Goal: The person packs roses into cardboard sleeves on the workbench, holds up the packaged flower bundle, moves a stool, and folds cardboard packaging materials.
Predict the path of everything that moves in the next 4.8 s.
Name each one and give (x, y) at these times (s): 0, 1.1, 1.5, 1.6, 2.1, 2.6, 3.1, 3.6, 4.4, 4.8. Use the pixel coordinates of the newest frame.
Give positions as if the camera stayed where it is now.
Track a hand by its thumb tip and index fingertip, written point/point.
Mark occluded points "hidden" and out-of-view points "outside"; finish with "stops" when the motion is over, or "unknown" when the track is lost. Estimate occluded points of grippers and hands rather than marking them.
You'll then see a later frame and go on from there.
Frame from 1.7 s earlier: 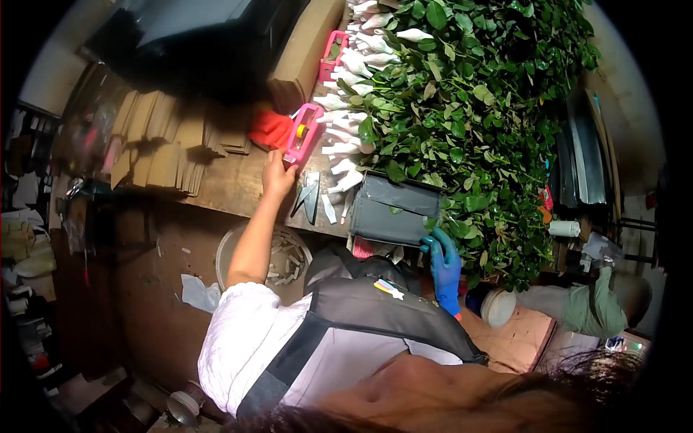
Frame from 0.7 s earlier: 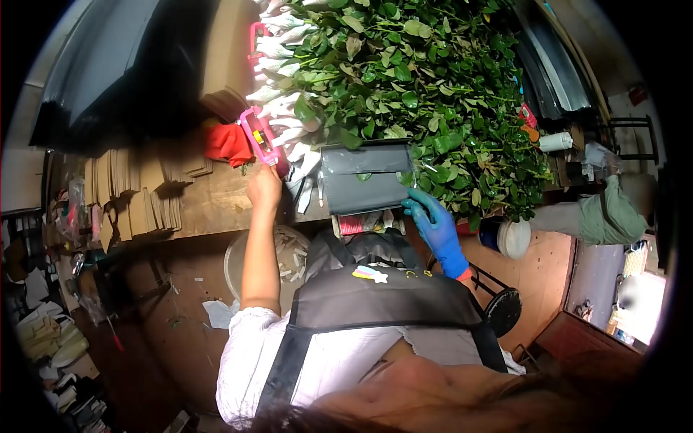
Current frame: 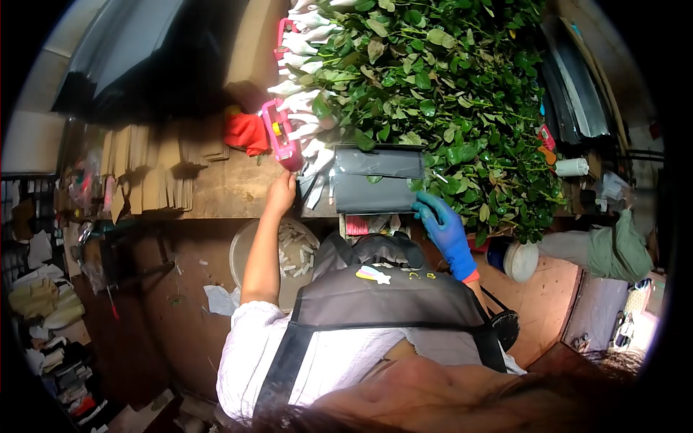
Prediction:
rose bundle in black sleeve: (420, 182) (420, 182) (420, 182) (420, 182) (420, 182) (420, 182) (424, 186) (429, 180) (447, 176) (476, 199)
left hand: (295, 175)/(290, 179) (284, 145)/(279, 150) (291, 202)/(300, 205) (289, 209)/(297, 207) (297, 177)/(298, 185) (430, 151)/(433, 142) (433, 149)/(445, 135) (323, 193)/(324, 212) (338, 193)/(342, 189) (359, 164)/(409, 165)
right hand: (423, 212)/(420, 195) (365, 216)/(357, 200) (292, 194)/(287, 188) (289, 206)/(291, 202) (307, 228)/(308, 224) (460, 206)/(443, 206) (405, 219)/(407, 214) (407, 228)/(402, 217) (353, 216)/(364, 207) (502, 263)/(504, 249)

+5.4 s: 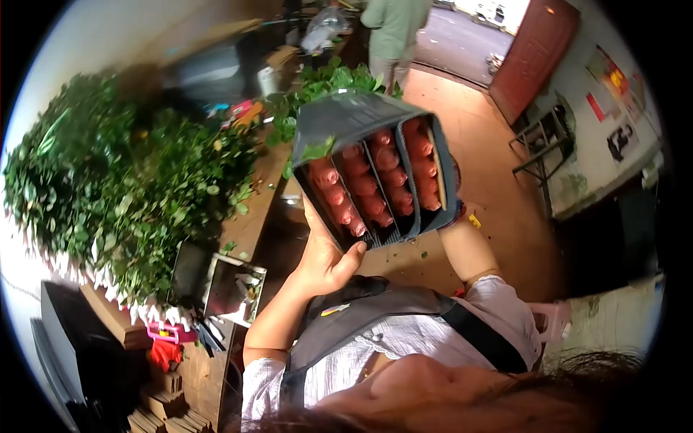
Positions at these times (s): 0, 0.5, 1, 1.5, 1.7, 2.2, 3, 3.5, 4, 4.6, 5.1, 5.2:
rose bundle in black sleeve: (363, 135) (490, 150) (450, 238) (438, 268) (444, 273) (471, 260) (459, 269) stops
small blue plastic chair: hidden (453, 363) (453, 363) (453, 363) (453, 363) (453, 363) (453, 363) (453, 363) (453, 363) (444, 375) (389, 412) (375, 415)
left hand: (357, 247)/(305, 185) (451, 218)/(455, 158) (410, 249)/(427, 223) (399, 253)/(417, 242) (384, 282)/(390, 278) (411, 304)/(413, 286) (414, 307)/(419, 286) (423, 307)/(428, 287) (426, 302)/(431, 284) (397, 279)/(391, 268) (402, 318)/(396, 306) (401, 320)/(396, 308)
right hand: (414, 155)/(388, 155) (530, 168)/(509, 158) (464, 250)/(456, 246) (449, 280)/(440, 279) (461, 278)/(449, 280) (475, 258)/(472, 264) (452, 289)/(453, 286) (479, 341)/(481, 341) (422, 354)/(417, 355) (433, 388)/(424, 387) outside outside

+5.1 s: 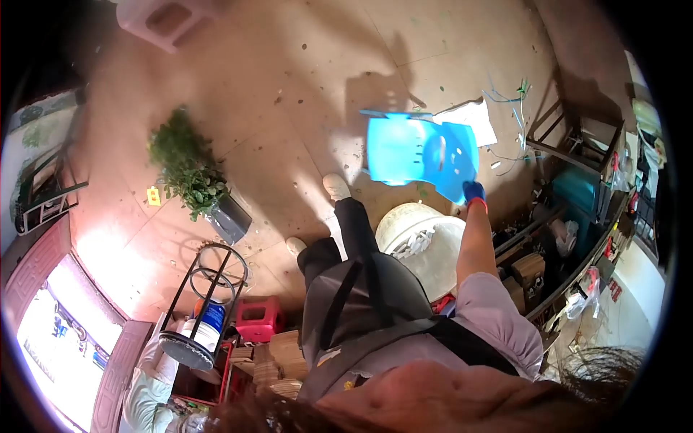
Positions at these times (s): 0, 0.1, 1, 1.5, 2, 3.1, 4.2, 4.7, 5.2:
small blue plastic chair: (422, 152) (434, 169) hidden hidden (485, 254) stops
long brown cardboard sheet: (287, 397) (287, 397) (287, 397) (287, 397) (287, 397) (309, 419) (277, 401) (282, 424) outside
left hand: (306, 340)/(300, 337) (308, 339)/(302, 336) (353, 363)/(355, 359) (365, 361)/(370, 353) (365, 358)/(371, 348) (413, 423)/(416, 422) (321, 402)/(318, 392) (299, 432)/(296, 430) outside
right hand: (464, 180)/(466, 185) (475, 199)/(477, 201) (292, 306)/(286, 291) (297, 399)/(293, 397) (304, 398)/(301, 403) (340, 415)/(334, 419) (233, 417)/(232, 410) outside outside

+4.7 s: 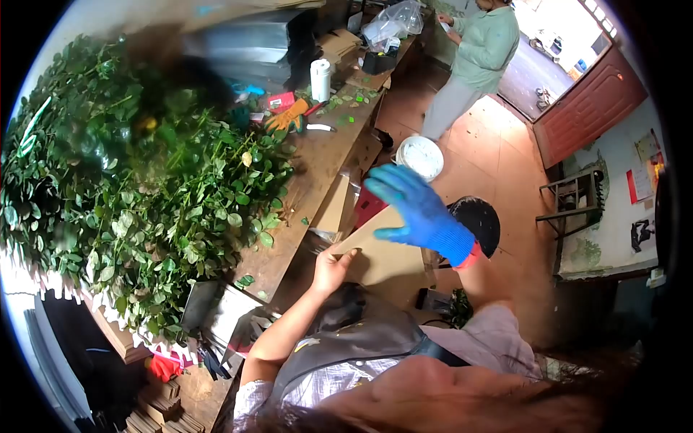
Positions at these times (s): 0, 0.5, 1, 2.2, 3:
long brown cardboard sheet: (388, 260) (230, 203) (222, 343) (227, 315) (207, 318)
left hand: (352, 251)/(353, 246) (255, 301)/(248, 291) (213, 371)/(231, 364) (235, 330)/(211, 313) (170, 415)/(177, 412)
right hand: (383, 230)/(375, 183) (140, 215)/(108, 197) (142, 340)/(140, 329) (191, 320)/(180, 311) (233, 354)/(222, 352)

